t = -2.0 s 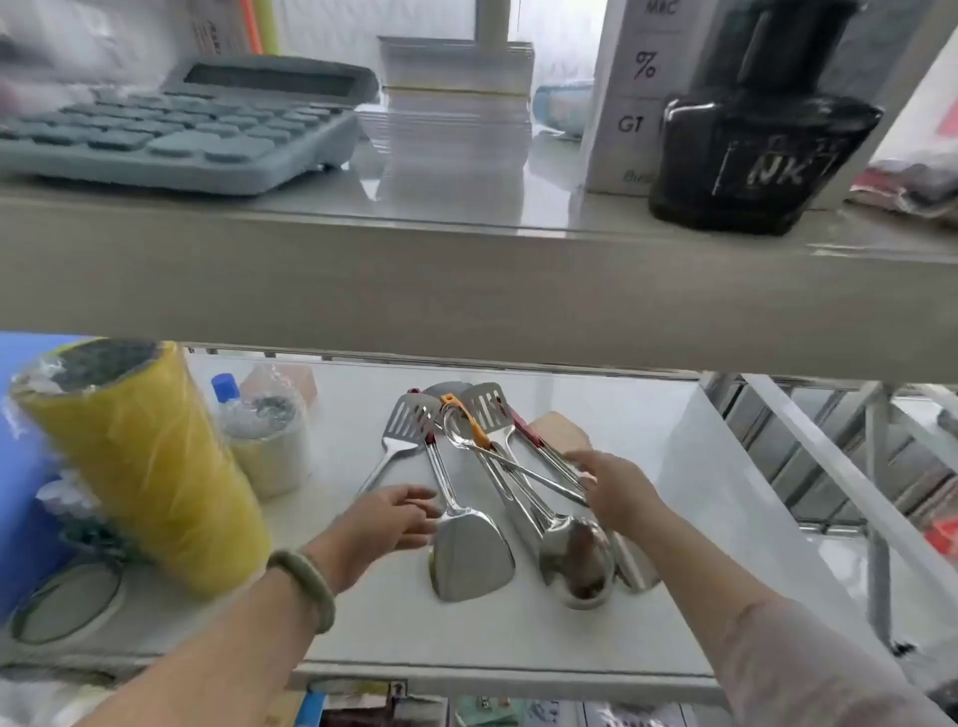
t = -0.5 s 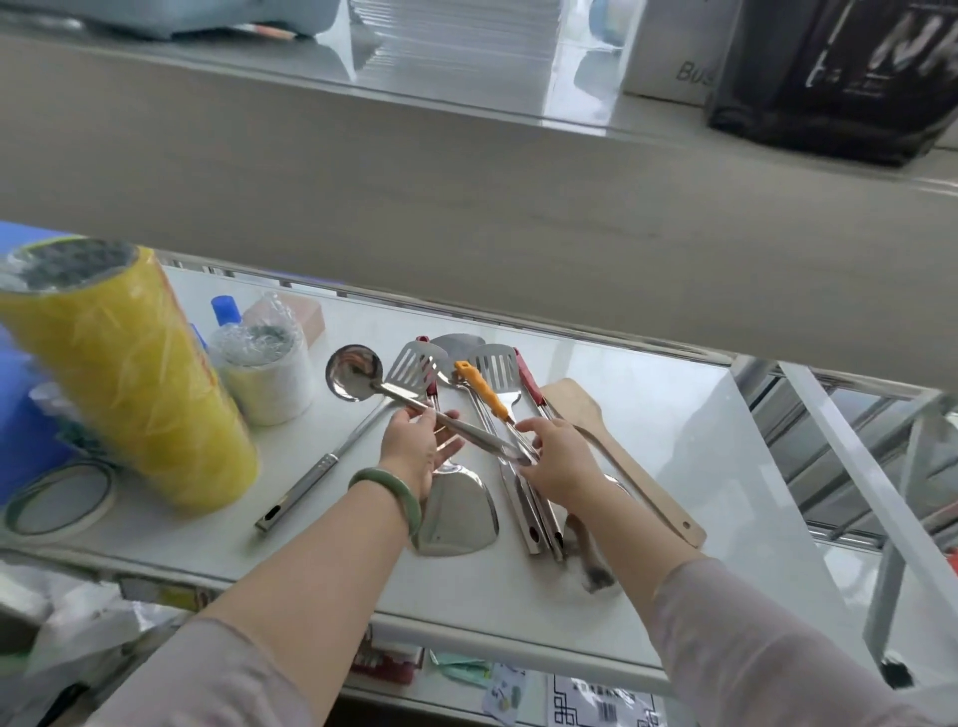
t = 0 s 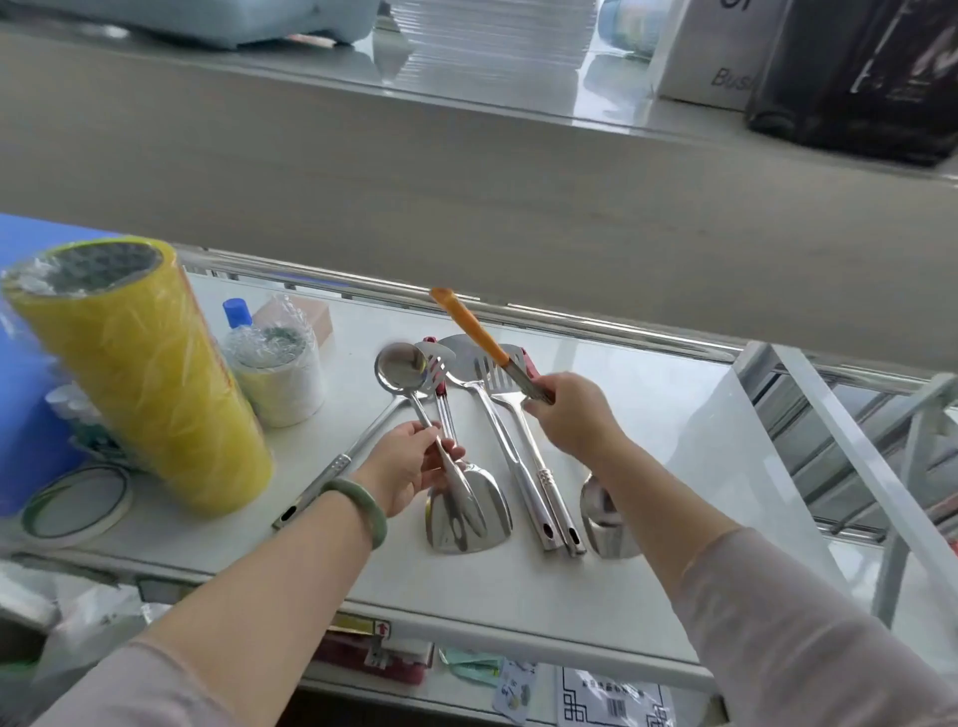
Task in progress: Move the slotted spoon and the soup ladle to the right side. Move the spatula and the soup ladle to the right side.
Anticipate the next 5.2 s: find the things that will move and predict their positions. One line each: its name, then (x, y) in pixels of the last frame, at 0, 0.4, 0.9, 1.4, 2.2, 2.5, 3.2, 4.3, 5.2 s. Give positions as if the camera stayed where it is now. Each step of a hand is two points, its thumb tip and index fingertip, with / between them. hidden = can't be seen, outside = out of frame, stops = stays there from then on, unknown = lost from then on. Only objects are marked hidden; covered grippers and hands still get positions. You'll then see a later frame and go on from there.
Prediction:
small steel ladle: (434, 438) (449, 440) (480, 464) (599, 473) (751, 476) (737, 475) stops
orange-handled soup ladle: (531, 390) (518, 383) (526, 506) (627, 507) (778, 504) (771, 490) stops
steel spatula with red-backed handle: (583, 446) (583, 446) (583, 446) (609, 449) (642, 454) (622, 458) (560, 434) (496, 482) (542, 484)
plain steel spatula: (501, 435) (501, 435) (501, 435) (501, 435) (501, 435) (491, 434) (482, 443) (546, 467) (525, 475)
left hand: (438, 430)/(445, 429) (456, 433)/(463, 431) (490, 458)/(495, 453) (592, 478)/(601, 476) (629, 537)/(640, 491) (597, 543)/(614, 502) (424, 455)/(433, 436) (507, 479)/(504, 482) (521, 500)/(537, 504)
right hand: (523, 396)/(524, 398) (510, 376)/(504, 370) (529, 491)/(499, 472) (591, 502)/(593, 487) (737, 495)/(751, 506) (652, 464)/(649, 429) (554, 448)/(533, 434) (545, 424)/(536, 417) (506, 470)/(497, 480)

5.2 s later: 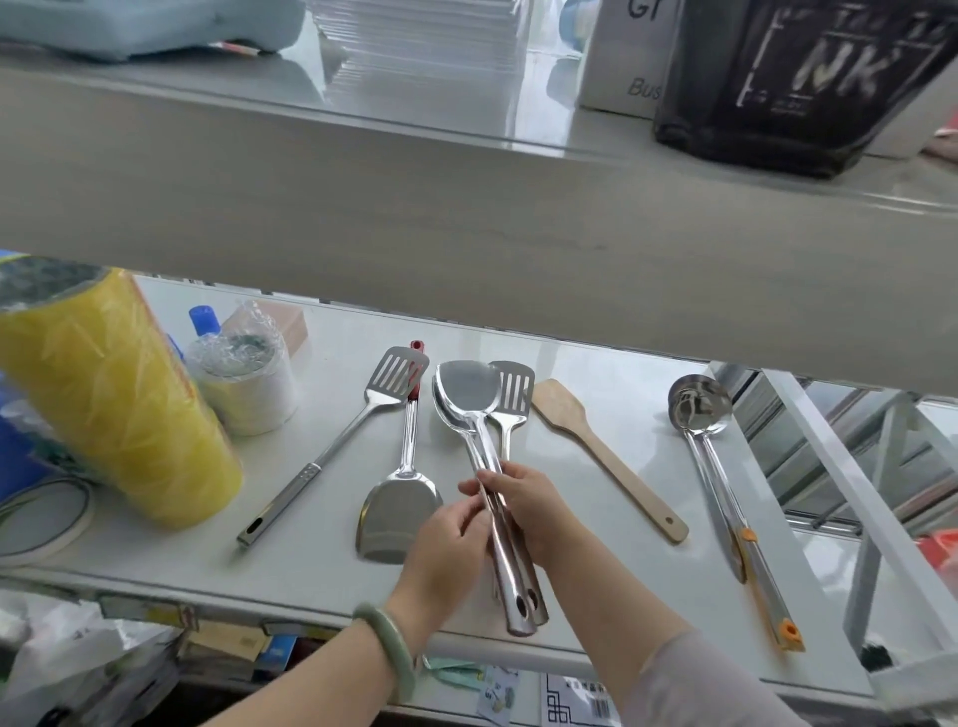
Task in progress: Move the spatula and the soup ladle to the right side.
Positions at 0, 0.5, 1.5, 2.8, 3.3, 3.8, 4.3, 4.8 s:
steel spatula with red-backed handle: (409, 451) (410, 449) (389, 413) (508, 516) (659, 487) (676, 487) (665, 478) (670, 488)
steel spatula with red-backed handle: (488, 495) (525, 486) (535, 485) (525, 510) (673, 495) (690, 496) (682, 489) (678, 493)
plain steel spatula: (495, 480) (529, 469) (538, 470) (532, 492) (690, 482) (704, 482) (694, 474) (704, 484)
wooden spatula: (606, 456) (606, 456) (606, 456) (606, 456) (606, 456) (601, 453) (561, 453) (550, 445)
left hand: (489, 506)/(506, 510) (420, 458)/(414, 454) (442, 448)/(443, 434) (473, 481)/(504, 437) (623, 517)/(625, 459) (640, 542)/(652, 511) (579, 538)/(583, 490) (389, 478)/(405, 440)
right hand: (476, 476)/(467, 486) (514, 468)/(504, 467) (520, 469)/(508, 463) (501, 513)/(491, 475) (651, 497)/(653, 465) (674, 502)/(669, 470) (668, 481)/(692, 458) (474, 475)/(498, 454)

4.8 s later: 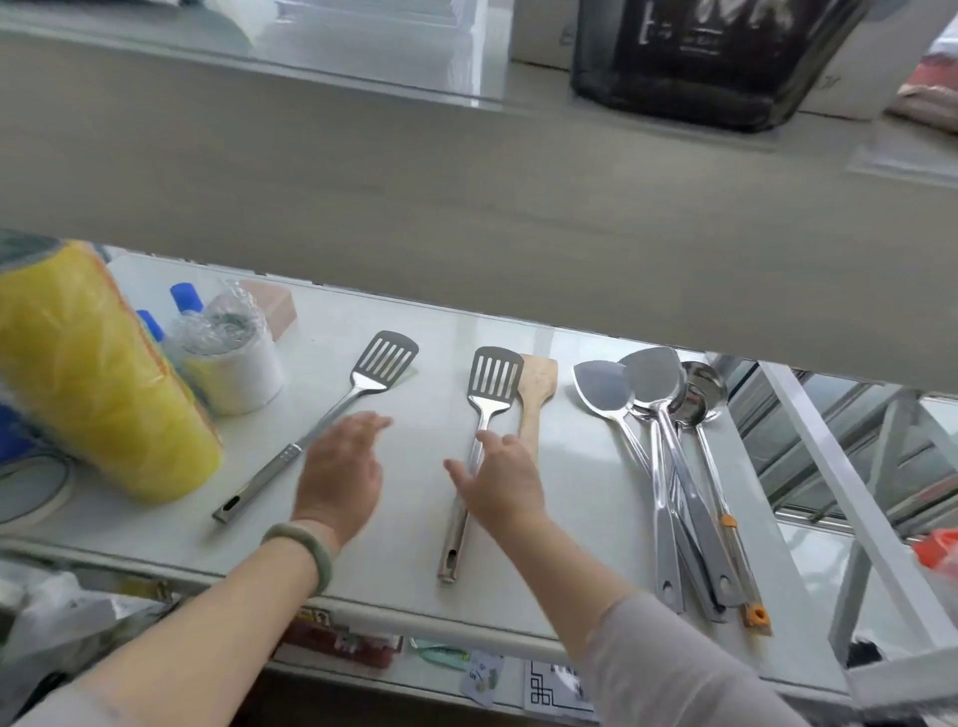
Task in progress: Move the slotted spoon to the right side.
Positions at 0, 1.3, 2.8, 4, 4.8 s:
steel spatula with red-backed handle: (651, 477) (651, 477) (651, 477) hidden (696, 473)
steel spatula with red-backed handle: (660, 480) (660, 480) (660, 480) (660, 480) (701, 472)
plain steel spatula: (681, 469) (681, 469) (681, 469) (681, 469) (725, 464)
slotted steel turner: (319, 426) (590, 440) (625, 468) (649, 470) (639, 467)
slotted steel turner: (474, 457) (595, 437) (628, 464) (657, 468) (648, 465)
wooden spatula: (530, 427) (530, 427) (560, 458) (609, 463) (602, 465)
left hand: (367, 460)/(384, 422) (583, 468)/(596, 458) (576, 500)/(553, 475) (670, 519)/(653, 471) (707, 552)/(691, 534)
right hand: (452, 459)/(479, 440) (583, 446)/(578, 442) (633, 491)/(694, 462) (706, 478)/(722, 450) (704, 474)/(710, 458)

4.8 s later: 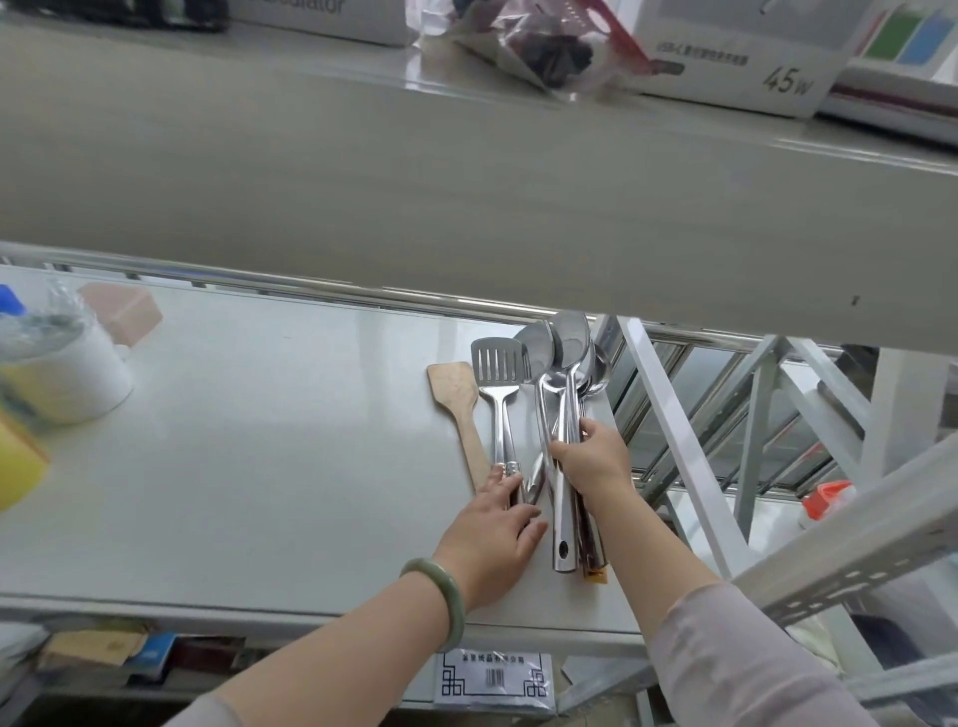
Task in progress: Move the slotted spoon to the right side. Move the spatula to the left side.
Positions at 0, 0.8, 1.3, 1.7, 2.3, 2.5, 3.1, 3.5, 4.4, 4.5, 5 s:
steel spatula with red-backed handle: (545, 442) (525, 429) (328, 428) (183, 451) (175, 454) (185, 441) stops
steel spatula with red-backed handle: (563, 442) (548, 433) (331, 425) (183, 442) (164, 420) (166, 418) (142, 428) stops
plain steel spatula: (576, 432) (561, 413) (349, 410) (201, 425) (238, 420) (254, 424) stops
slotted steel turner: (500, 442) (496, 440) (496, 440) (496, 440) (496, 440) (496, 440) (496, 440) (499, 442) (365, 416) (339, 423) (330, 433)
slotted steel turner: (507, 439) (503, 439) (503, 439) (503, 439) (503, 439) (503, 439) (503, 439) (507, 441) (439, 415) (409, 415) (385, 437)
left hand: (544, 515)/(542, 501) (524, 471)/(545, 456) (307, 468)/(334, 446) (147, 463)/(177, 454) (138, 461)/(132, 429) (135, 466)/(130, 437) (385, 465)/(398, 423) (518, 535)/(508, 520) (355, 475)/(344, 448) (326, 483)/(317, 460) (306, 498)/(294, 472)
right hand: (551, 442)/(562, 427) (528, 426)/(536, 412) (315, 424)/(320, 411) (171, 441)/(172, 433) (227, 423)/(225, 426) (243, 426)/(239, 436) (506, 435)/(511, 411) (521, 479)/(520, 446) (433, 446)/(435, 438) (401, 456)/(401, 450) (368, 474)/(381, 461)

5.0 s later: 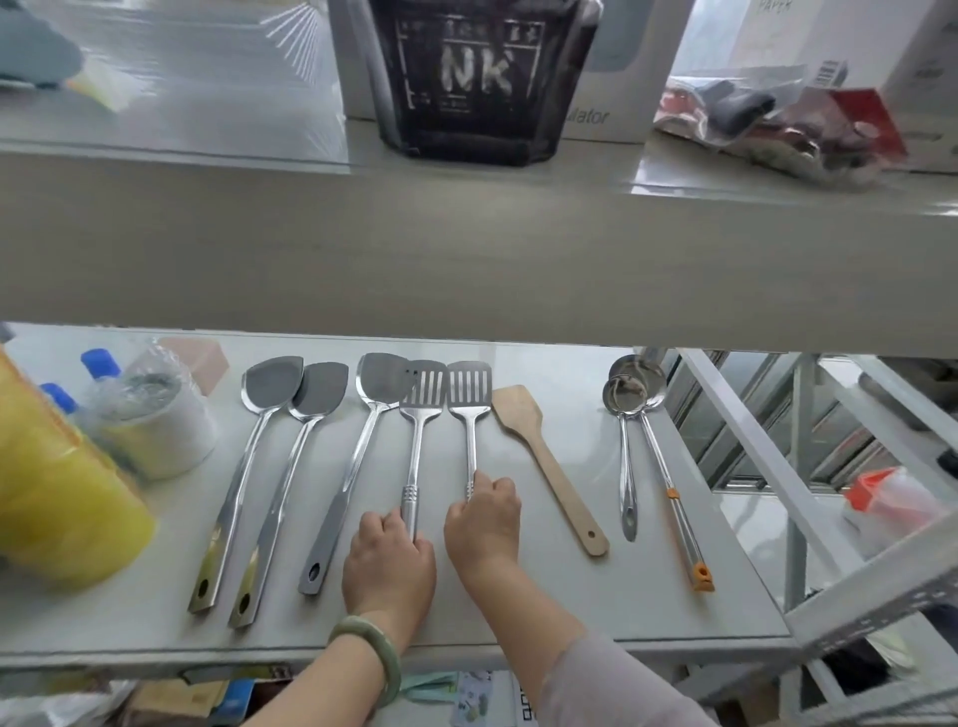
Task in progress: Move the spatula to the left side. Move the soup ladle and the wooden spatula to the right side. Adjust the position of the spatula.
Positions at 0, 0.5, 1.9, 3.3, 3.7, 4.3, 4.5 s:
small steel ladle: (626, 454) (626, 454) (572, 455) (578, 457) (579, 473) stops
orange-handled soup ladle: (665, 469) (665, 469) (591, 464) (620, 481) stops
steel spatula with red-backed handle: (284, 487) (284, 487) (284, 487) (284, 487) (284, 487) (292, 469) (305, 466)
wooden spatula: (549, 468) (549, 468) (549, 468) (679, 468) (684, 487) stops
left hand: (413, 531)/(393, 507) (509, 493)/(496, 444) (595, 489)/(618, 494) (635, 523)/(607, 474) (326, 506)/(330, 466) (228, 536)/(221, 488) (205, 540)/(214, 487)
right hand: (467, 503)/(472, 489) (604, 466)/(627, 435) (584, 484)/(578, 470) (680, 498)/(670, 466) (456, 479)/(458, 434) (254, 530)/(278, 479) (274, 512)/(296, 464)

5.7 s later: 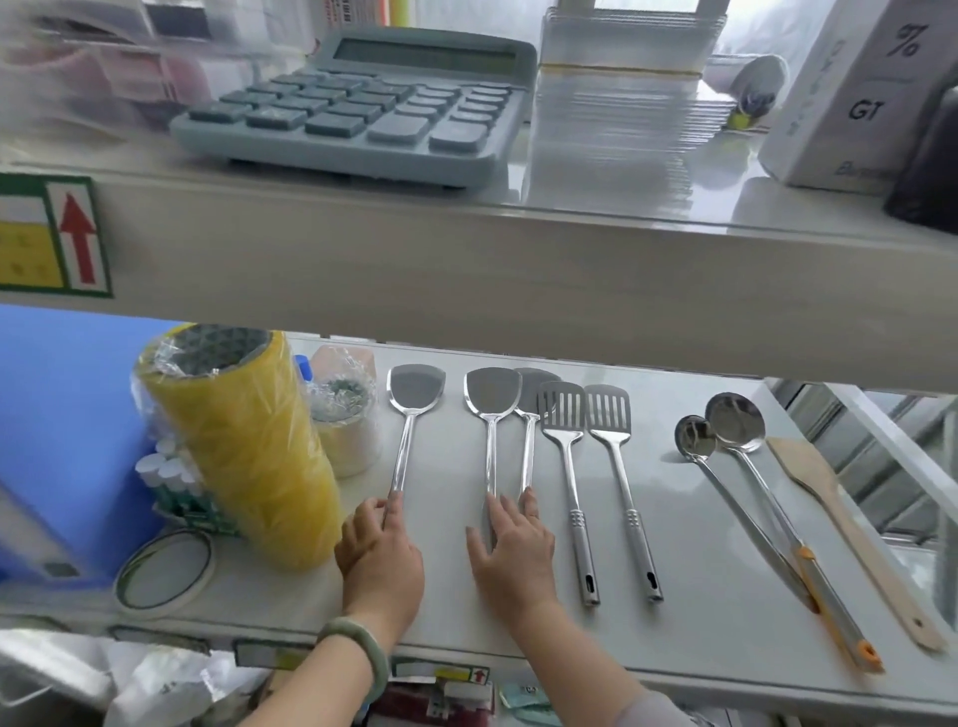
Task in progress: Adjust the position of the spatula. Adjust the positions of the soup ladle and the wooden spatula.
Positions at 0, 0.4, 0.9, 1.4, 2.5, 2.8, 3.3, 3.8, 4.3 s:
orange-handled soup ladle: (787, 520) (787, 520) (787, 520) (787, 520) (787, 520) (787, 520) (787, 520) (787, 520) (810, 531)
plain steel spatula: (527, 472) (527, 472) (535, 475) (548, 480) (556, 483) stops
slotted steel turner: (573, 489) (597, 489) (634, 494) (634, 494) (634, 498) (631, 499) (619, 490) stops
slotted steel turner: (626, 490) (626, 490) (626, 490) (626, 490) (654, 503) (665, 504) (688, 501) stops
left hand: (404, 543)/(398, 493) (507, 532)/(501, 501) (518, 540)/(506, 506) (490, 539)/(487, 497) (666, 580)/(653, 548) (664, 587)/(651, 540) (646, 572)/(639, 527) (690, 554)/(671, 507) (828, 570)/(782, 527)
right hand: (476, 520)/(491, 481) (595, 540)/(584, 505) (522, 519)/(530, 486) (545, 540)/(548, 491) (664, 549)/(666, 521) (681, 551)/(684, 516) (698, 540)/(702, 512) (761, 532)/(769, 505) (838, 575)/(835, 580)

